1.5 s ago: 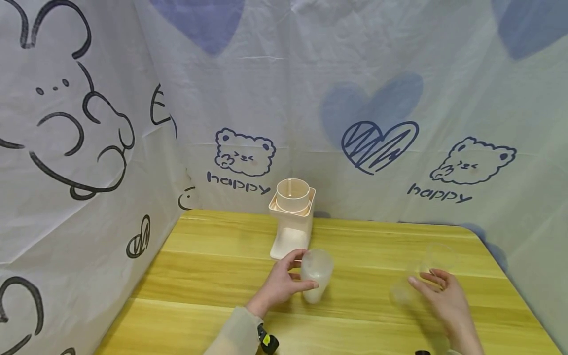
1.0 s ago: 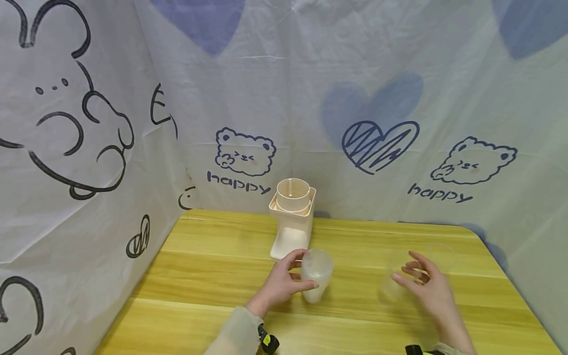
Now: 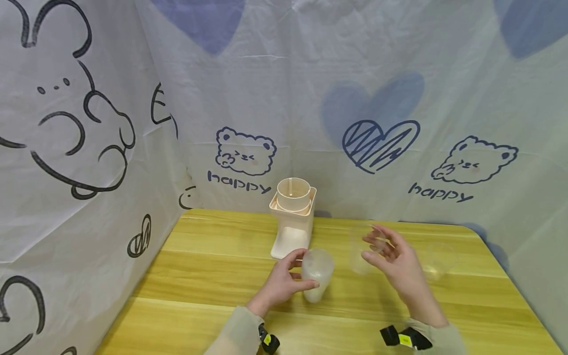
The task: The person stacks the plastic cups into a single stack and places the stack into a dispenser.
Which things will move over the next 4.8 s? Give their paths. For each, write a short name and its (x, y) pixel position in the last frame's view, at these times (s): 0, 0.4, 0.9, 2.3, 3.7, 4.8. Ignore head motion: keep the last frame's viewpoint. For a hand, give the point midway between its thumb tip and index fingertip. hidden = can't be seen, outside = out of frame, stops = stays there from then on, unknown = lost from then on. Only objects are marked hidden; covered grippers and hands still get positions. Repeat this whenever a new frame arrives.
clear plastic cup: (366, 249) (350, 243) (334, 244) (320, 258) (318, 267) (318, 267)
right hand: (361, 235) (351, 232) (338, 233) (323, 246) (320, 255) (320, 255)

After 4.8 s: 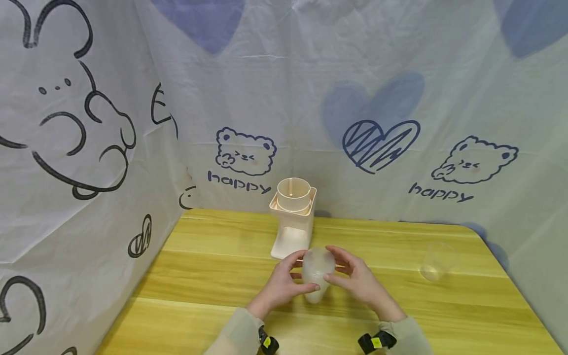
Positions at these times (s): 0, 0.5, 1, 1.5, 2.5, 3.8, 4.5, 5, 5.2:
clear plastic cup: (437, 264) (437, 264) (437, 264) (437, 264) (436, 265) (430, 263) (416, 260) (404, 253) (401, 251)
right hand: (321, 255) (345, 246) (389, 233) (430, 228) (439, 245) (430, 246) (415, 245) (403, 239) (399, 237)

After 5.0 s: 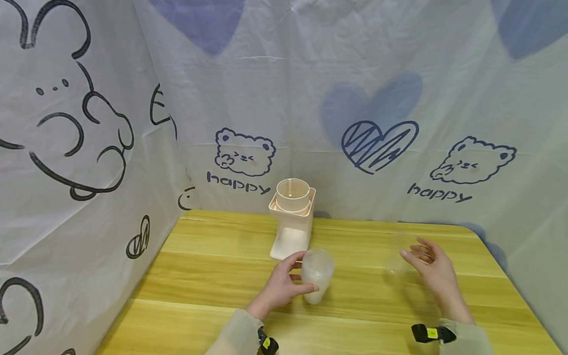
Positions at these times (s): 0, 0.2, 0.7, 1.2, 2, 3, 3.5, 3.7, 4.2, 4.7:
clear plastic cup: (403, 253) (400, 251) (391, 248) (379, 244) (352, 241) (326, 247) (322, 255) (321, 258) (319, 262) (318, 265)
right hand: (402, 239) (398, 237) (388, 233) (377, 229) (356, 231) (330, 237) (323, 243) (322, 245) (321, 250) (319, 254)

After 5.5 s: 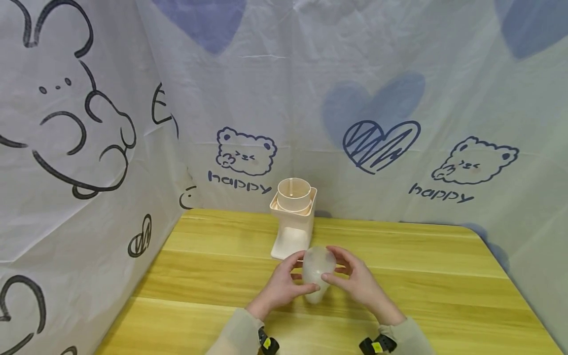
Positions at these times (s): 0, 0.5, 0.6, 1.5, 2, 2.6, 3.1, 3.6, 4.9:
stack of translucent plastic cups: (318, 273) (318, 273) (318, 273) (317, 273) (317, 273) (316, 271) (314, 262) (311, 249) (301, 200)
left hand: (312, 263) (310, 261) (309, 261) (308, 259) (308, 259) (307, 255) (304, 247) (300, 232) (288, 184)
right hand: (320, 255) (325, 257) (325, 259) (323, 262) (324, 261) (324, 256) (321, 247) (318, 234) (311, 184)

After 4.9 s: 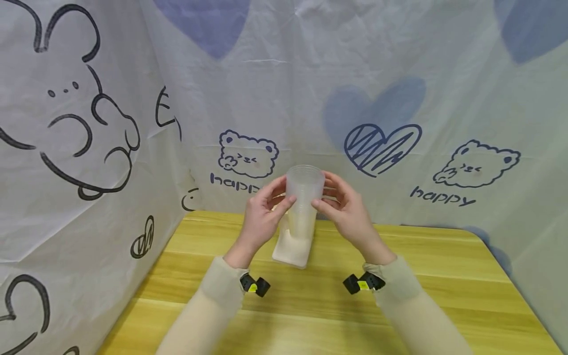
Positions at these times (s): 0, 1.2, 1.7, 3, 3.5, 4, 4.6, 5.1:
stack of translucent plastic cups: (303, 202) (298, 164) (296, 163) (296, 181) (296, 185) (297, 186) (296, 189) (296, 192)
left hand: (290, 186) (285, 155) (284, 154) (285, 175) (285, 177) (284, 175) (284, 178) (284, 183)
right hand: (312, 186) (305, 154) (304, 154) (303, 174) (303, 177) (304, 176) (303, 178) (302, 183)

